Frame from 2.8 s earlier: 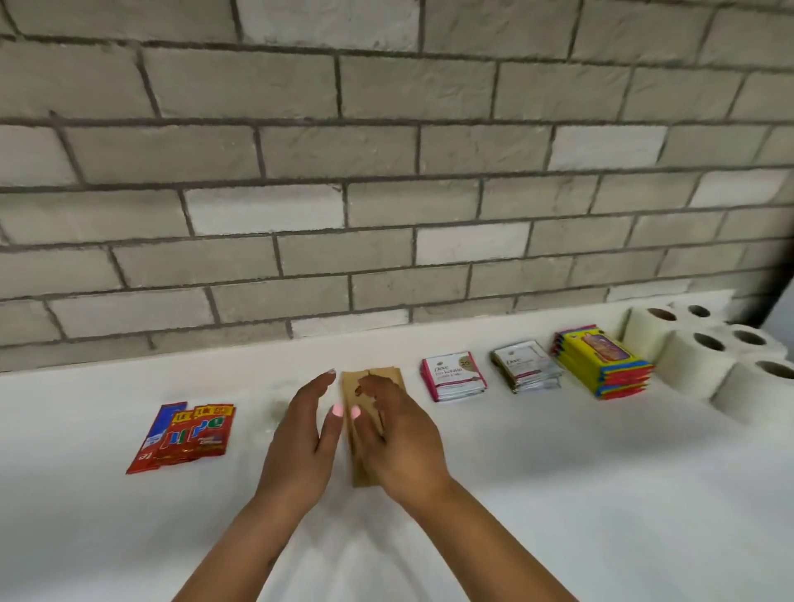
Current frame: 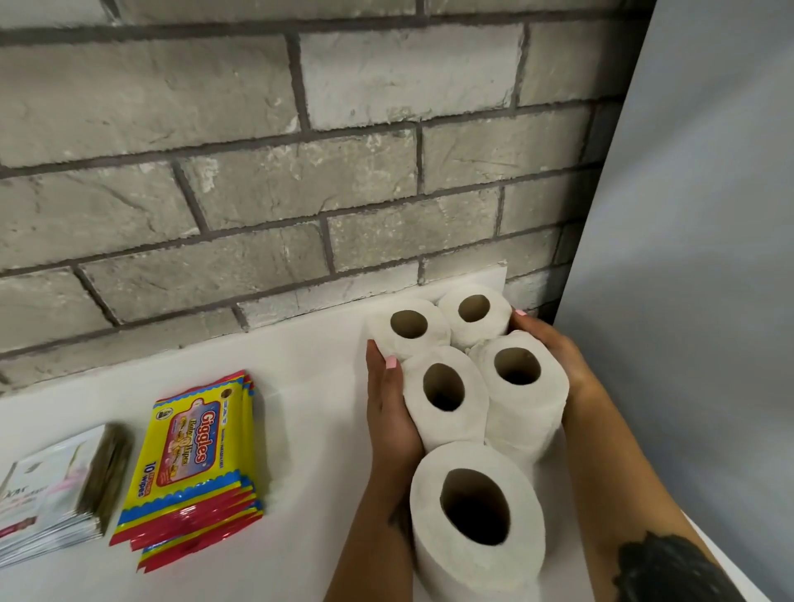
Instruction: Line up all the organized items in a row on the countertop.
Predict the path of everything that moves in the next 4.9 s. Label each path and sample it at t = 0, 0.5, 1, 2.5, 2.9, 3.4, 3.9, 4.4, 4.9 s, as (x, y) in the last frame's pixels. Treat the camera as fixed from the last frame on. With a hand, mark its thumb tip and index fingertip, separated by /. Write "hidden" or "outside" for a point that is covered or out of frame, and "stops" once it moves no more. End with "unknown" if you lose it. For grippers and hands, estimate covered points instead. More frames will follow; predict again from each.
large toilet paper roll: (476, 528) (476, 528) (480, 501) (545, 465) stops
stack of yellow wet wipe packs: (195, 465) (195, 465) (195, 465) (209, 452) (287, 446) (311, 417) (289, 418) (311, 422) (311, 422)
stack of white and gold Dove sachets: (56, 490) (56, 490) (56, 490) (56, 490) (56, 490) (56, 490) (56, 490) (42, 496) (94, 511)

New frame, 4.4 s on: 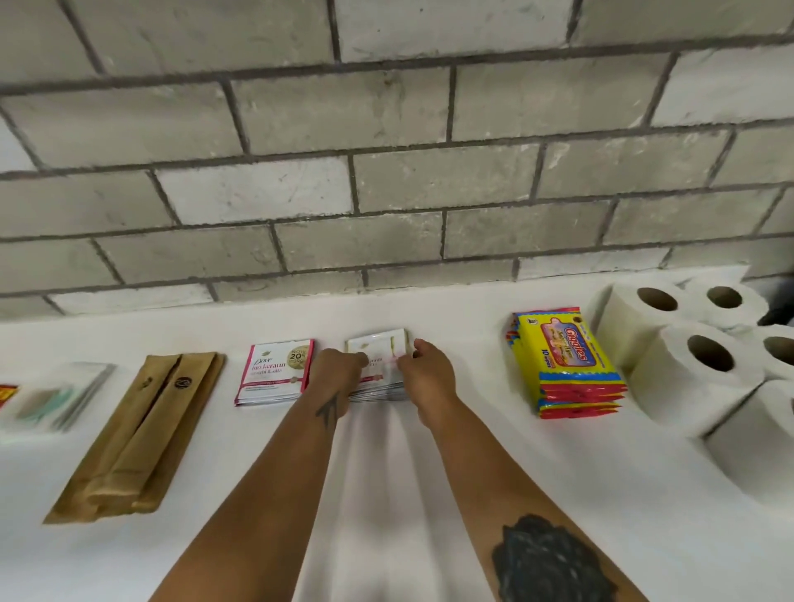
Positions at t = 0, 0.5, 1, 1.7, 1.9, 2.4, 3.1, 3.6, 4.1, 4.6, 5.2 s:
stack of white and gold Dove sachets: (377, 364) (417, 380) (450, 366) (449, 355) stops
stack of white and pink Dove sachets: (275, 371) (275, 371) (275, 371) (275, 371) (275, 371) (287, 369) (300, 380) (362, 374) (360, 363) stops
left hand: (365, 364)/(362, 366) (407, 388)/(406, 386) (453, 375)/(448, 372) (436, 345)/(436, 355) (391, 335)/(388, 348) (248, 363)/(249, 362) (269, 399)/(265, 394) (335, 390)/(336, 385) (336, 367)/(337, 371) (169, 374)/(182, 352) (122, 423)/(135, 409)
right hand: (403, 361)/(400, 349) (444, 380)/(429, 370) (477, 363)/(469, 357) (474, 351)/(478, 333) (443, 339)/(457, 308) (306, 374)/(313, 352) (312, 398)/(312, 363) (375, 388)/(376, 359) (376, 368)/(375, 353) (233, 393)/(248, 358) (125, 434)/(157, 408)

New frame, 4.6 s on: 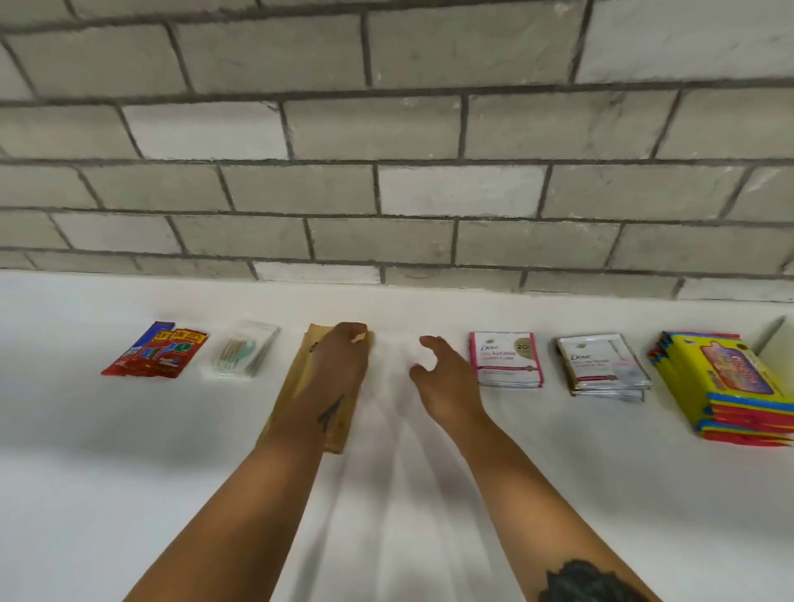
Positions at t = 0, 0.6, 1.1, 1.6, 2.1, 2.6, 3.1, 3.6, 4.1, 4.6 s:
stack of long brown paper packets: (316, 385) (318, 387) (364, 411) (405, 397) (404, 393) (417, 396) stops
clear packets of cotton swabs: (242, 349) (242, 349) (242, 349) (242, 349) (242, 349) (242, 349) (243, 349) (286, 368) (315, 354) (316, 355)
left hand: (358, 340)/(360, 323) (306, 376)/(310, 366) (355, 403)/(354, 381) (398, 385)/(390, 365) (369, 369)/(363, 351) (216, 346)/(216, 327) (216, 351)/(220, 331) (265, 368)/(262, 361) (298, 359)/(289, 360) (251, 329)/(253, 317)
right hand: (413, 364)/(419, 336) (312, 385)/(328, 368) (362, 406)/(374, 380) (404, 393)/(413, 369) (390, 380)/(399, 363) (247, 366)/(256, 342) (224, 362)/(228, 359) (266, 389)/(275, 376) (307, 376)/(314, 359) (255, 359)/(270, 330)

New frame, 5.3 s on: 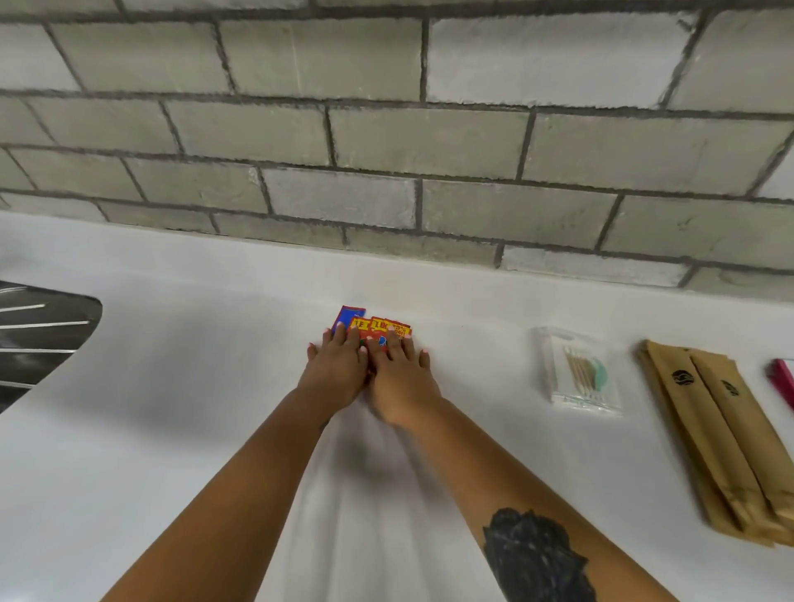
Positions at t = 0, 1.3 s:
red and blue candy packets: (370, 338) (463, 346)
left hand: (359, 348)/(351, 326) (462, 358)/(446, 321)
right hand: (366, 370)/(371, 331) (452, 389)/(467, 334)

